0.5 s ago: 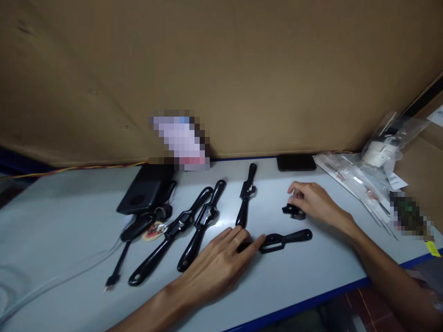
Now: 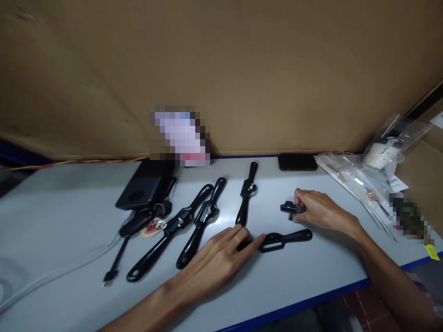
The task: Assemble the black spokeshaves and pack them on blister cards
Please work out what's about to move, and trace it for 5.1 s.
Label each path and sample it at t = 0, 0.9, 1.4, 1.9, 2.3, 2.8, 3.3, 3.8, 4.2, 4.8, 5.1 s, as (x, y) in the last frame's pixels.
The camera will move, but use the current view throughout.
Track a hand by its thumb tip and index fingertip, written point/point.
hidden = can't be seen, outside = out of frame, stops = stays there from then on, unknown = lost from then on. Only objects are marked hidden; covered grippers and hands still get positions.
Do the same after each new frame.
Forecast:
black spokeshave: (274, 242) (273, 250) (272, 251) (284, 257) (282, 257) (280, 261) (274, 250) stops
black spokeshave: (248, 189) (248, 189) (234, 195) stops
flat steel blade: (293, 212) (280, 209) (301, 187) (296, 191) (270, 215) (278, 225) (273, 253) stops
small black cap iron: (290, 207) (283, 201) (304, 181) (306, 185) (308, 193) (308, 193) (308, 193) (308, 193) (307, 192) (278, 228) (271, 245)
left hand: (241, 247)/(265, 235) (250, 252)/(265, 237) (234, 232)/(248, 219) (258, 285)/(280, 263) (255, 265)/(271, 255) (257, 260)/(263, 255) (251, 250)/(255, 252) stops
right hand: (298, 217)/(297, 207) (279, 206)/(285, 205) (300, 184)/(305, 184) (297, 188)/(302, 189) (271, 208)/(277, 210) (281, 223)/(281, 226) (279, 238)/(268, 246) (277, 231)/(268, 241) (309, 188)/(314, 190) (281, 229)/(270, 226) (276, 243)/(277, 238)

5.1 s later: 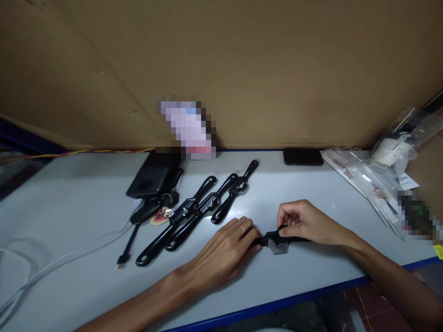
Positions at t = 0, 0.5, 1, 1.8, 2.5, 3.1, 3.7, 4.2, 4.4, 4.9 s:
small silver thumb screw: (167, 212) (167, 212) (167, 212) (167, 212) (167, 212) (230, 203) (289, 194) (279, 235) (277, 240) (274, 243)
left hand: (257, 241)/(259, 243) (257, 242)/(260, 243) (259, 243)/(259, 242) (261, 247)/(260, 238) (263, 247)/(259, 239) (260, 249)/(264, 235) (257, 242)/(259, 244) stops
right hand: (281, 235)/(281, 231) (281, 238)/(285, 238) (284, 196)/(283, 199) (173, 199)/(179, 200) (191, 189)/(189, 194) (159, 218)/(154, 220) (288, 196)/(284, 195) (281, 233)/(277, 235) (278, 236)/(275, 243) (281, 239)/(272, 248)

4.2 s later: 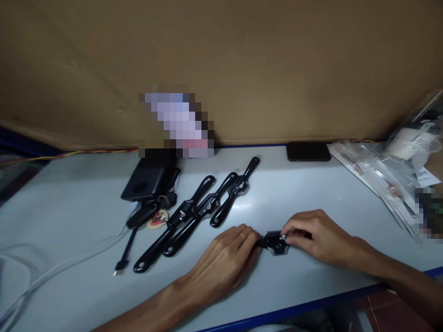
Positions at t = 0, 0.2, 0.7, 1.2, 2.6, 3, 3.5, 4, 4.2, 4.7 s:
small silver thumb screw: (283, 238) (281, 243) (277, 246) hidden (279, 245) stops
left hand: (257, 244)/(260, 249) (257, 244)/(258, 249) (257, 244)/(259, 249) (276, 262)/(259, 245) (278, 255)/(257, 244) (271, 251)/(256, 246) (280, 255)/(256, 245) (280, 257)/(256, 245) stops
right hand: (285, 238)/(280, 240) (281, 241)/(278, 248) (285, 244)/(275, 253) (281, 248)/(274, 251) (278, 249)/(280, 250) (271, 248)/(281, 255) (280, 248)/(283, 256) (292, 247)/(296, 235) (287, 254)/(292, 237) (287, 255)/(291, 239)

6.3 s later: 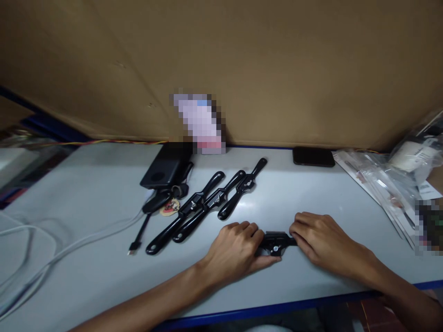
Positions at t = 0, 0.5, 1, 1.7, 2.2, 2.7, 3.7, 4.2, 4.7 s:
left hand: (280, 256)/(256, 244) (280, 259)/(255, 244) (280, 262)/(256, 244) (280, 266)/(256, 245) (280, 260)/(255, 246) stops
right hand: (294, 235)/(295, 242) (294, 237)/(291, 244) (294, 237)/(293, 245) (293, 236)/(293, 243) (278, 256)/(283, 262) (273, 253)/(280, 250) (288, 247)/(285, 253) (281, 252)/(276, 254) (279, 256)/(276, 263)

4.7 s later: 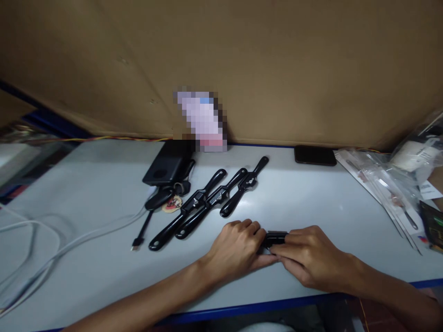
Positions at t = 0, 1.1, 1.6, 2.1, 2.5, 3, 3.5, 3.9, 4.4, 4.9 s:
small black cap iron: (274, 241) (278, 242) (277, 243) (277, 243) (276, 243) (276, 244) (275, 245) (276, 247) stops
left hand: (280, 256)/(257, 243) (279, 258)/(258, 243) (275, 257)/(257, 243) (277, 258)/(257, 243) (277, 259)/(257, 244) (273, 260)/(256, 245) (268, 254)/(254, 246) (276, 270)/(256, 246) (278, 265)/(256, 247) (278, 262)/(255, 250)
right hand: (281, 253)/(278, 260) (285, 252)/(293, 240) (290, 248)/(295, 242) (292, 248)/(296, 243) (295, 240)/(294, 246) (293, 242)/(292, 245) (293, 243)/(291, 245) (291, 254)/(292, 248) stops

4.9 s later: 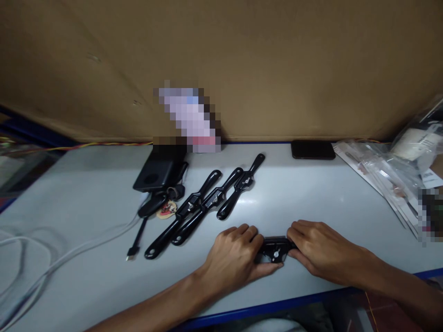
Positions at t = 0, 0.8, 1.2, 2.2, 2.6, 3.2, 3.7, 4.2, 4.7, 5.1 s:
right hand: (291, 251)/(292, 248) (273, 253)/(280, 258) (274, 255)/(281, 256) (280, 235)/(289, 244) (280, 256)/(278, 254) (293, 247)/(299, 242) (290, 254)/(292, 249) (294, 249)/(295, 244) (271, 250)/(279, 256) (281, 255)/(273, 254)

